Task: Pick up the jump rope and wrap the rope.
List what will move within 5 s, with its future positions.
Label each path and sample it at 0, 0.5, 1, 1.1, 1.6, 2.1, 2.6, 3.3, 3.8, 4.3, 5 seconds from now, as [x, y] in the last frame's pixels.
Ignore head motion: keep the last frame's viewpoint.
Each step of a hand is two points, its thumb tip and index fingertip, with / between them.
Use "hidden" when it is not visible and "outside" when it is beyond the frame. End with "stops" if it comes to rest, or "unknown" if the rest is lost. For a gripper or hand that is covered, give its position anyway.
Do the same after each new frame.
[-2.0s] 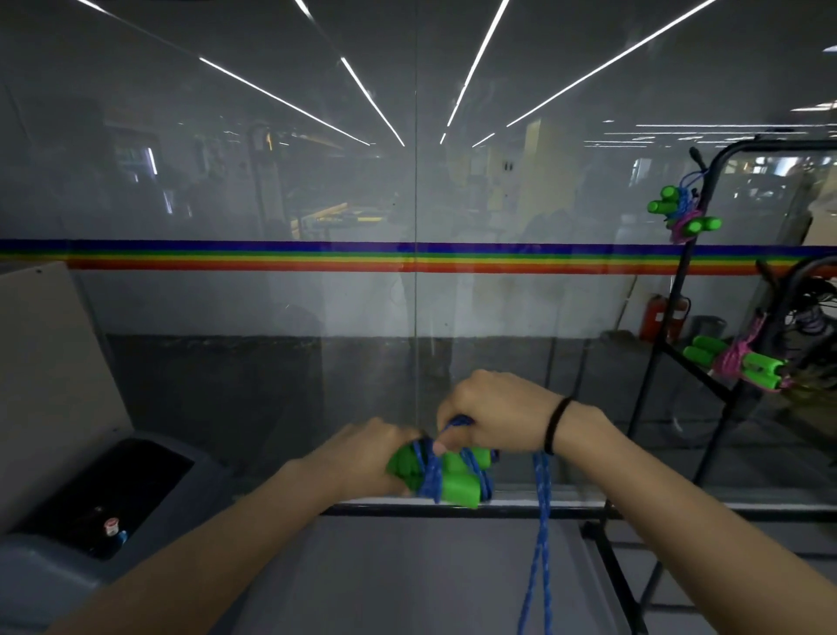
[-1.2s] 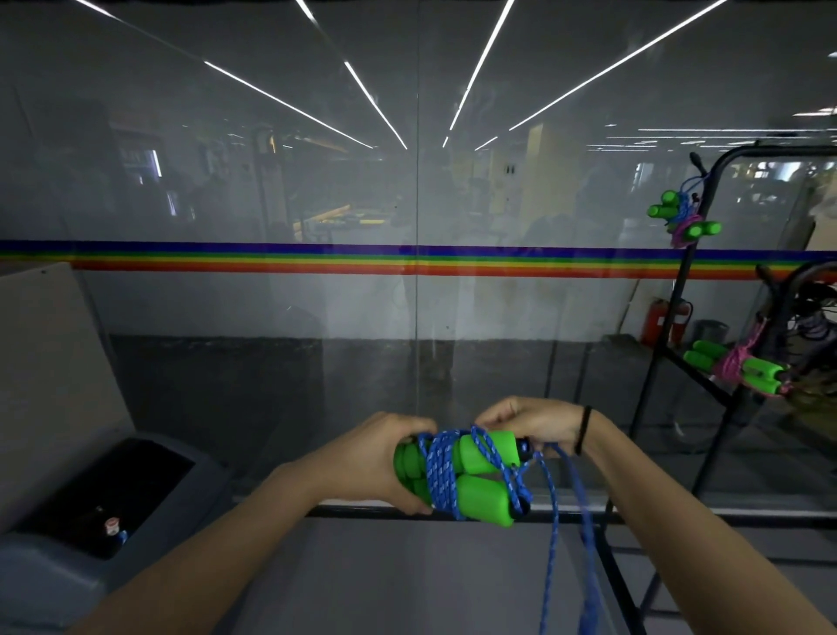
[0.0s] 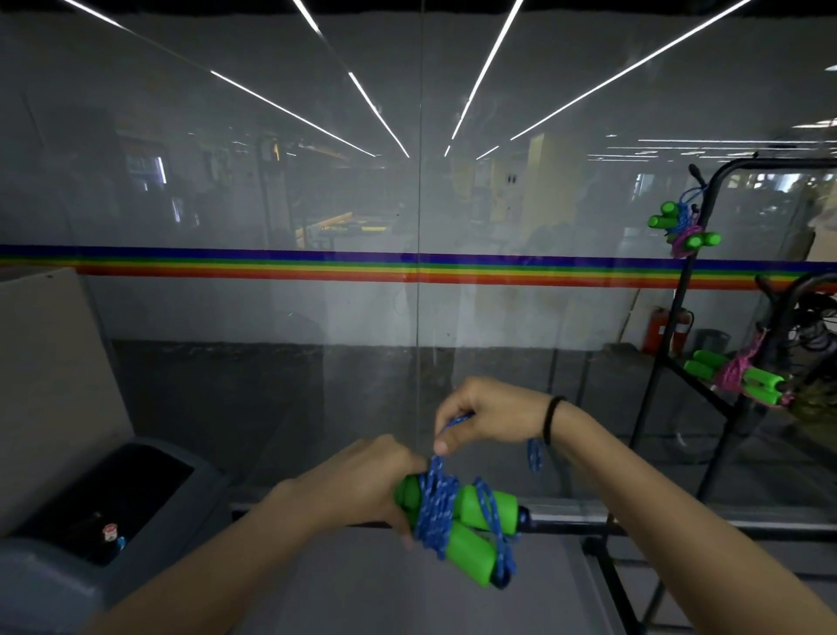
blue jump rope with green handles: [437, 508] [401, 404] [370, 431] [361, 460] [411, 441] [408, 401] [405, 430] [423, 404] [417, 403] [417, 410] [430, 406]
left hand: [416, 534]/[411, 492] [429, 446]/[406, 430] [359, 462]/[345, 425] [345, 471]/[344, 437] [423, 470]/[415, 436] [425, 435]/[393, 431] [413, 465]/[387, 432] [410, 406]/[407, 378] [454, 415]/[454, 411] [454, 429]/[436, 404] [476, 431]/[479, 401]
right hand: [429, 450]/[434, 453] [427, 435]/[437, 468] [423, 478]/[432, 470] [423, 455]/[429, 449] [438, 404]/[445, 420] [425, 437]/[435, 432] [426, 449]/[434, 441] [442, 391]/[445, 395] [453, 396]/[456, 406] [451, 407]/[459, 408] [457, 407]/[456, 399]

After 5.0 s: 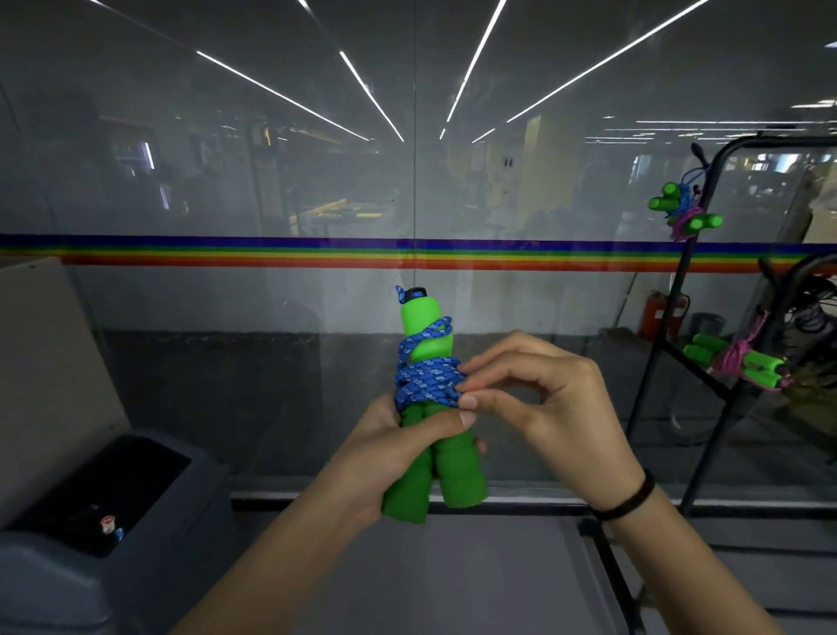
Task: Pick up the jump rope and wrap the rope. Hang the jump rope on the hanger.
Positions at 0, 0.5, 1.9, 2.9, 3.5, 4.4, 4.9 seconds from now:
blue jump rope with green handles: [429, 397] [435, 396] [434, 408] [437, 396] [443, 399] [424, 415] [421, 439]
left hand: [478, 422]/[480, 390] [476, 418]/[487, 398] [466, 450]/[465, 427] [462, 419]/[474, 420] [471, 418]/[486, 416] [447, 462]/[445, 452] [475, 480]/[463, 459]
right hand: [457, 397]/[456, 389] [468, 384]/[462, 372] [462, 411]/[478, 407] [462, 384]/[466, 372] [477, 385]/[467, 370] [486, 361]/[484, 369] [453, 371]/[451, 383]

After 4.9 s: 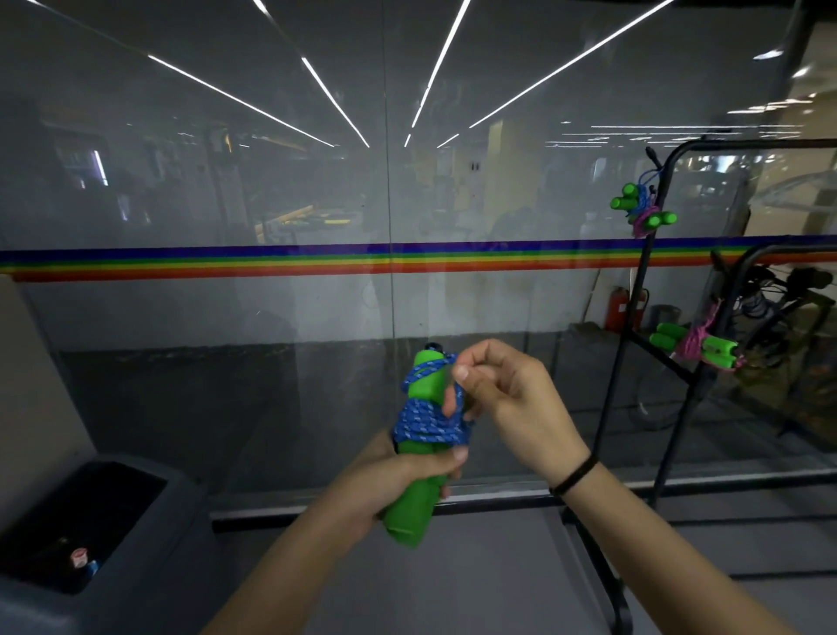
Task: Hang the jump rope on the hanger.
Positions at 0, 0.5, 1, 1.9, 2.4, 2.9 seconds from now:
blue jump rope with green handles: [425, 433] [475, 472] [591, 429] [661, 301] [702, 296] [694, 310]
left hand: [479, 469]/[465, 450] [493, 522]/[498, 508] [604, 428]/[565, 419] [673, 280]/[673, 273] [719, 274]/[721, 265] [714, 293]/[716, 284]
right hand: [452, 366]/[453, 378] [509, 406]/[514, 416] [596, 380]/[605, 366] [684, 271]/[692, 259] [740, 272]/[737, 265] [728, 282]/[738, 276]

